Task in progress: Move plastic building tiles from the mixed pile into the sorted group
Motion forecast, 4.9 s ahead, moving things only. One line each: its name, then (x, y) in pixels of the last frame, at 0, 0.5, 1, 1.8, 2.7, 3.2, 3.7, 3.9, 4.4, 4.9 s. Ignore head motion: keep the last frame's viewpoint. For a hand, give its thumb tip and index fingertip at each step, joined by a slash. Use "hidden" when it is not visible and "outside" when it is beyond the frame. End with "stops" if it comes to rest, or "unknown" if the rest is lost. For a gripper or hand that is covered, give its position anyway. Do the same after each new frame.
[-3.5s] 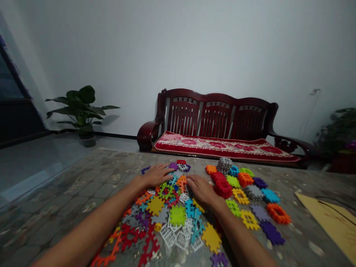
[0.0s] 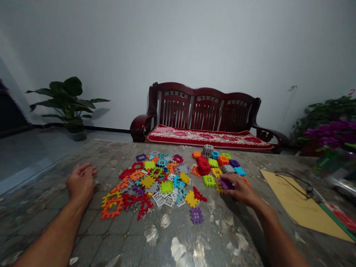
purple solid square tile: (227, 184) (236, 191) (235, 193) stops
left hand: (95, 169)/(94, 163) (97, 172)/(97, 170) (101, 171)/(100, 169) (102, 170)/(100, 170) (103, 169)/(100, 170) (103, 170)/(101, 169) (104, 170)/(102, 169) (108, 171)/(108, 169) (125, 174)/(126, 173) (126, 177)/(129, 174)
right hand: (227, 191)/(220, 177) (241, 198)/(230, 183) (240, 201)/(229, 184) (240, 201)/(230, 185) (241, 203)/(229, 186) (241, 202)/(229, 186) (238, 194)/(231, 182) (226, 187)/(221, 180) (167, 190)/(158, 181) (144, 188)/(145, 179)

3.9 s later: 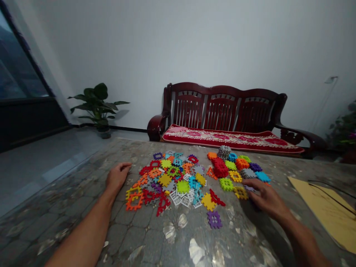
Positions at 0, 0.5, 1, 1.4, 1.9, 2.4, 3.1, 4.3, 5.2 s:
yellow solid square tile: (165, 179) (165, 179) (165, 179) (172, 173) (176, 186) stops
left hand: (130, 166)/(130, 165) (144, 171)/(146, 170) (146, 173)/(148, 171) (143, 172)/(146, 170) (147, 170)/(146, 167) (142, 165)/(142, 162) (162, 171)/(164, 172) (168, 175)/(168, 176) (170, 175)/(171, 164)
right hand: (247, 192)/(241, 184) (184, 189)/(175, 180) (162, 185)/(163, 176) (177, 176)/(172, 172) (186, 188)/(178, 180) (186, 189)/(177, 183) (181, 186)/(179, 174) (176, 186)/(175, 172) (175, 187)/(173, 170)

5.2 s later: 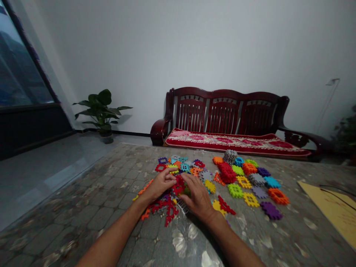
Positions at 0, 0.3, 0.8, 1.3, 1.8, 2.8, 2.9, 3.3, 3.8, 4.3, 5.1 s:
red square frame tile: (179, 186) (179, 190) (182, 188) (227, 169) stops
left hand: (177, 182)/(177, 170) (179, 184)/(179, 172) (178, 179)/(179, 170) (145, 169)/(145, 166) (148, 171)/(148, 170) (149, 172)/(150, 171) (149, 172)/(150, 171) (150, 172)/(150, 171) (156, 173)/(157, 172) stops
right hand: (183, 195)/(181, 176) (182, 197)/(179, 179) (184, 197)/(183, 178) (233, 174)/(233, 164) (232, 176)/(231, 167) (218, 183)/(208, 173) (217, 185)/(208, 176) (217, 185)/(208, 175) (194, 188)/(189, 180) (198, 188)/(191, 184) (198, 188)/(191, 184)

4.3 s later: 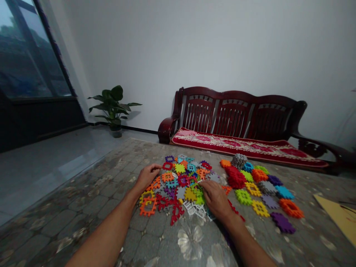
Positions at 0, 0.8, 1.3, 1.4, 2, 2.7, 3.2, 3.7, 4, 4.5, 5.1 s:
yellow solid square tile: (191, 194) (191, 194) (191, 194) (191, 194) (193, 187) (200, 185) (198, 187) hidden hidden hidden hidden
lime green solid square tile: (199, 199) (199, 199) (198, 193) (197, 192) (196, 186) (201, 181) hidden hidden hidden hidden hidden
gray solid square tile: (181, 193) (181, 193) (181, 193) (181, 193) (181, 193) (181, 193) (181, 193) (181, 193) (181, 192) (189, 186) (188, 184)
left hand: (160, 170)/(162, 169) (160, 171)/(162, 170) (159, 171)/(160, 169) (161, 174)/(161, 171) (166, 181)/(168, 177) (162, 176)/(163, 174) (168, 174)/(169, 173) (175, 193)/(181, 186) (177, 194)/(180, 187) (179, 196)/(181, 185) (179, 198)/(178, 185)
right hand: (205, 190)/(198, 185) (205, 190)/(198, 185) (199, 196)/(196, 184) (195, 201)/(194, 185) (199, 192)/(195, 185) (208, 181)/(206, 175) (199, 190)/(196, 181) (190, 202)/(184, 192) (185, 201)/(181, 190) (193, 189)/(188, 181) (198, 187)/(193, 177)

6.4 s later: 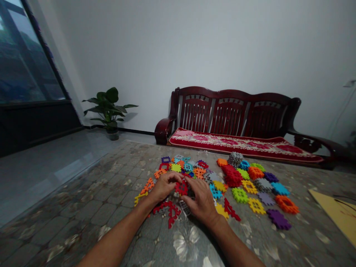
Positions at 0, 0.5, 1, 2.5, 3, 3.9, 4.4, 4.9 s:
red square frame tile: (181, 188) (184, 186) (207, 171) (230, 172) (226, 171) (232, 174) stops
lime green solid square tile: hidden hidden (201, 190) (201, 190) (201, 190) (191, 192) (191, 193) (194, 198)
left hand: (178, 184)/(180, 185) (182, 180)/(184, 177) (168, 167)/(168, 164) (153, 170)/(152, 168) (154, 171)/(154, 170) (158, 171)/(158, 171) stops
right hand: (183, 196)/(184, 178) (189, 193)/(187, 175) (212, 177)/(211, 162) (240, 179)/(236, 165) (231, 175)/(223, 164) (201, 182)/(195, 173) (198, 185)/(195, 180) (206, 182)/(200, 175)

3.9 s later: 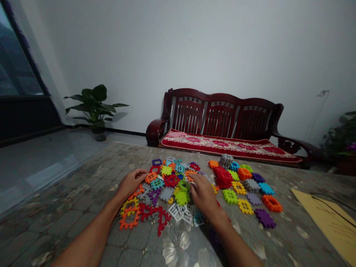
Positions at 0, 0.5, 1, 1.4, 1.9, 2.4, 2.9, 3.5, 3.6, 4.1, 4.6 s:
left hand: (148, 175)/(148, 174) (148, 175)/(148, 174) (147, 175)/(148, 174) (148, 176)/(149, 174) (149, 181)/(151, 177) (143, 181)/(149, 178) (145, 180)/(149, 178) (143, 180)/(149, 178) (143, 180)/(148, 178) (138, 179)/(144, 178) (138, 178)/(143, 177)
right hand: (192, 185)/(187, 176) (189, 189)/(187, 183) (198, 185)/(192, 178) (194, 188)/(195, 179) (196, 186)/(192, 181) (204, 180)/(200, 175) (206, 184)/(199, 174) (204, 185)/(199, 173) (205, 185)/(200, 172) (203, 187)/(198, 174) (193, 190)/(191, 179)

